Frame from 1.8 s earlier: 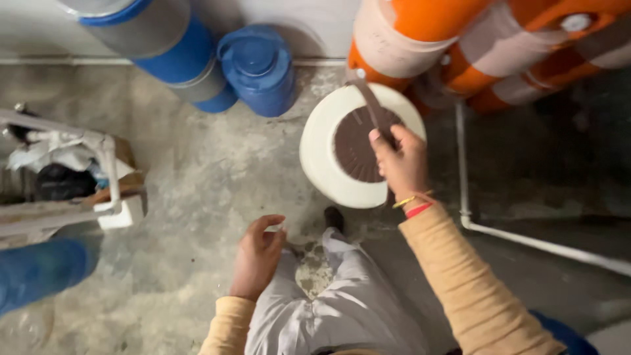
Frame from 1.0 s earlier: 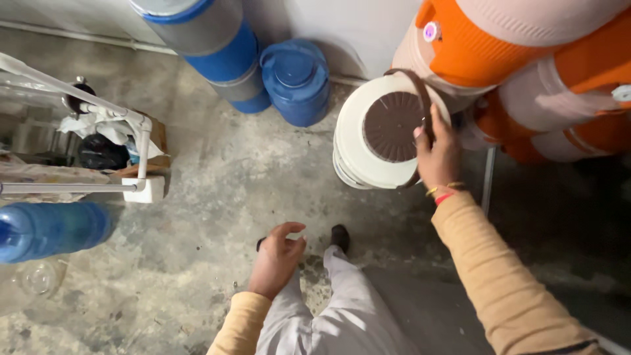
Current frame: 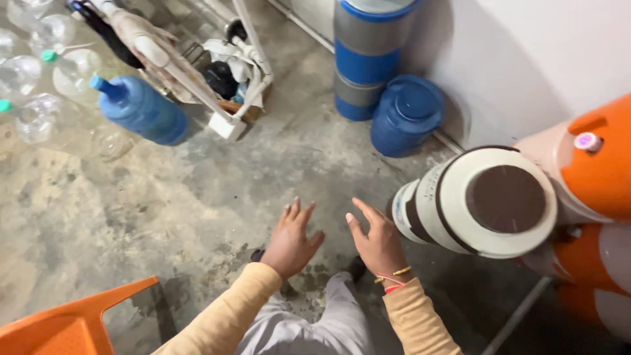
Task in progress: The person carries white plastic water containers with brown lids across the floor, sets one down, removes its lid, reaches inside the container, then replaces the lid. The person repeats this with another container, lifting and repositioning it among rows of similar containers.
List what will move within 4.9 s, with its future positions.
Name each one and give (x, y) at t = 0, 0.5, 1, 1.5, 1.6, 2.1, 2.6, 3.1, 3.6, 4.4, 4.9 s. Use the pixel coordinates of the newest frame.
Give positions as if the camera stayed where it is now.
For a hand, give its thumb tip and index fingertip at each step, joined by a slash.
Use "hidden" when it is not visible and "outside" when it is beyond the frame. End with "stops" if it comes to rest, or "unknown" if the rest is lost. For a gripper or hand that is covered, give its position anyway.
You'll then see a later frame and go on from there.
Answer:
left hand: (325, 231)/(312, 197) (238, 223)/(223, 194) (55, 233)/(32, 223) outside outside outside outside outside outside outside outside
right hand: (349, 216)/(355, 199) (221, 216)/(231, 200) (8, 235)/(14, 217) outside outside outside outside outside outside outside outside

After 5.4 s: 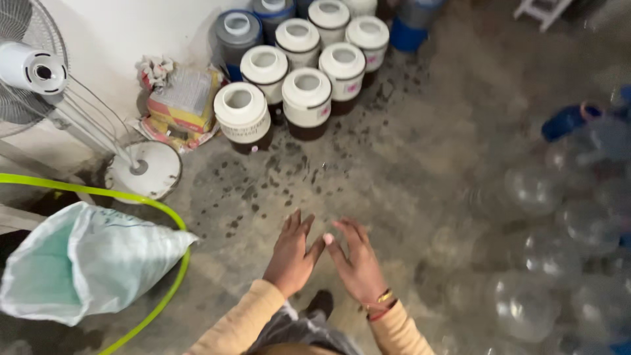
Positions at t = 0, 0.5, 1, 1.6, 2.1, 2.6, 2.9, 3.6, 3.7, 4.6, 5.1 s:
open white and brown container with handle: (307, 102) (307, 102) (307, 102) (307, 102) (307, 102) (307, 108) (309, 112) (312, 121) (312, 132) (318, 58) (326, 35)
left hand: (324, 240)/(311, 215) (331, 172)/(319, 157) (316, 116)/(306, 110) (322, 90)/(309, 86) (318, 99)/(306, 100) (306, 109)/(297, 112) (300, 117)/(291, 121) (254, 151)/(268, 167) (250, 143)/(270, 158) (259, 53)/(269, 61) (290, 12)/(288, 23)
right hand: (328, 241)/(335, 222) (347, 176)/(351, 164) (336, 114)/(339, 110) (336, 81)/(336, 83) (325, 98)/(329, 97) (301, 104)/(302, 99) (306, 103)/(305, 104) (330, 102)/(325, 99) (334, 91)/(329, 90) outside outside

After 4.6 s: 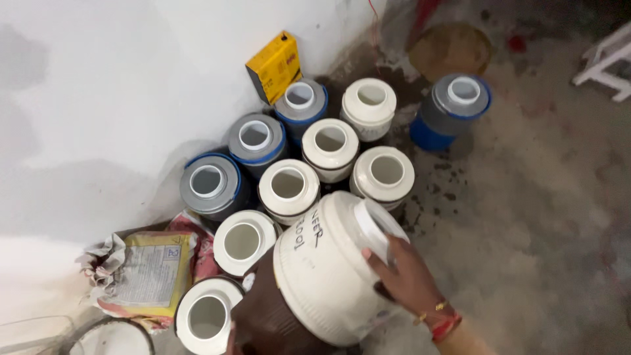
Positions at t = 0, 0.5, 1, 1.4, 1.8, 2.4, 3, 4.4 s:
open white and brown container with handle: (320, 276) (332, 217) (363, 166) (362, 153) (370, 135) (366, 130) (354, 143) outside
left hand: (230, 310)/(248, 298) (272, 251)/(272, 246) (356, 164)/(328, 167) (408, 145)/(372, 140) (439, 142)/(419, 117) (435, 145)/(418, 117) (411, 135)/(378, 121) outside
right hand: (365, 252)/(382, 233) (399, 160)/(397, 166) (436, 127)/(415, 138) (433, 141)/(412, 150) (432, 148)/(404, 153) (417, 138)/(392, 140) (435, 154)/(406, 165) (272, 258)/(288, 269)

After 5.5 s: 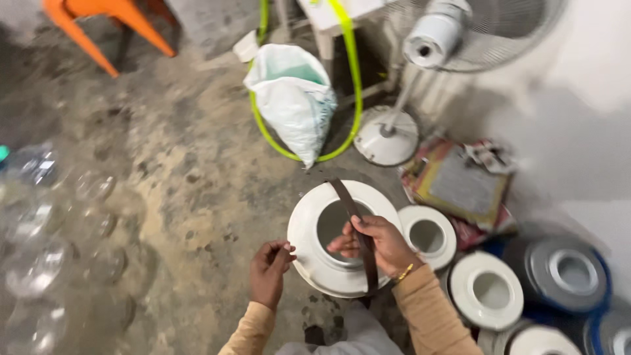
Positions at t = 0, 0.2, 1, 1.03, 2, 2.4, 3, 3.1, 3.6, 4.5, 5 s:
open white and brown container with handle: (345, 239) (324, 221) (243, 167) (241, 166) (170, 100) (141, 63) (93, 40) (88, 39) (56, 23) outside outside
left hand: (284, 247)/(288, 244) (267, 243)/(271, 240) (210, 216)/(217, 216) (207, 213)/(215, 214) (155, 133)/(163, 137) (136, 116)/(144, 117) (69, 64)/(79, 66) (64, 63)/(75, 65) (21, 31)/(32, 36) outside outside
right hand: (360, 216)/(347, 229) (329, 190)/(303, 200) (249, 127)/(259, 142) (244, 125)/(255, 139) (169, 104)/(175, 99) (145, 63)/(145, 58) (94, 24)/(101, 23) (90, 26)/(97, 24) (51, 26)/(58, 19) outside outside

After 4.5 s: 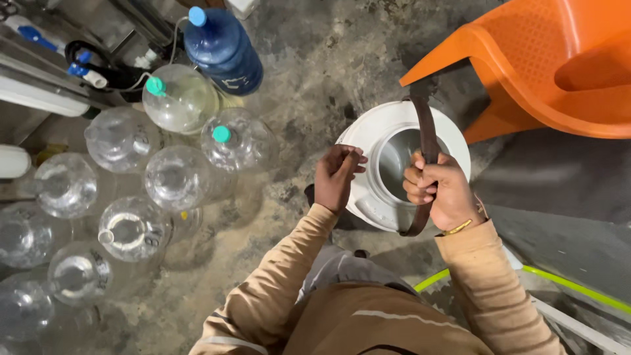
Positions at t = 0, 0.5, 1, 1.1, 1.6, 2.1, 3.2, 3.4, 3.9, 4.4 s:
open white and brown container with handle: (402, 166) (388, 105) (412, 65) (425, 53) outside outside outside outside outside outside
left hand: (357, 146)/(362, 148) (330, 104)/(337, 108) (394, 28)/(400, 32) (406, 13)/(413, 17) outside outside outside outside outside outside
right hand: (421, 180)/(424, 168) (407, 107)/(410, 97) (415, 50)/(416, 44) (422, 39)/(424, 33) outside outside outside outside outside outside

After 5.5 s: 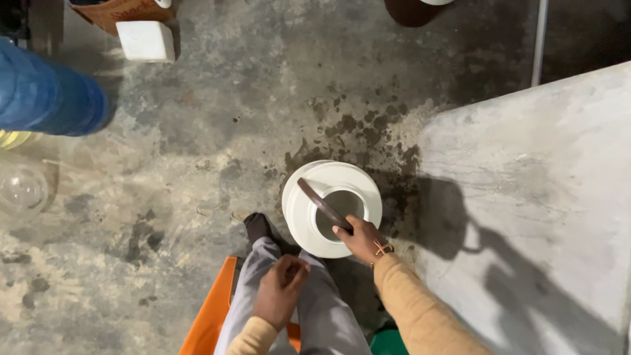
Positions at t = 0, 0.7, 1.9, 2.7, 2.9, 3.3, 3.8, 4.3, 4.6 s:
open white and brown container with handle: (332, 209) (314, 193) stops
left hand: (304, 268)/(304, 267) (287, 250)/(287, 244) (304, 210)/(302, 204) (444, 224)/(433, 214) (473, 212)/(465, 207) (487, 208)/(477, 203) (447, 210)/(438, 204) (453, 212)/(444, 209) (448, 219)/(439, 216)
right hand: (324, 221)/(339, 221) (296, 207)/(304, 200) (309, 244)/(310, 223) (409, 259)/(412, 238) (460, 249)/(462, 228) outside outside outside outside

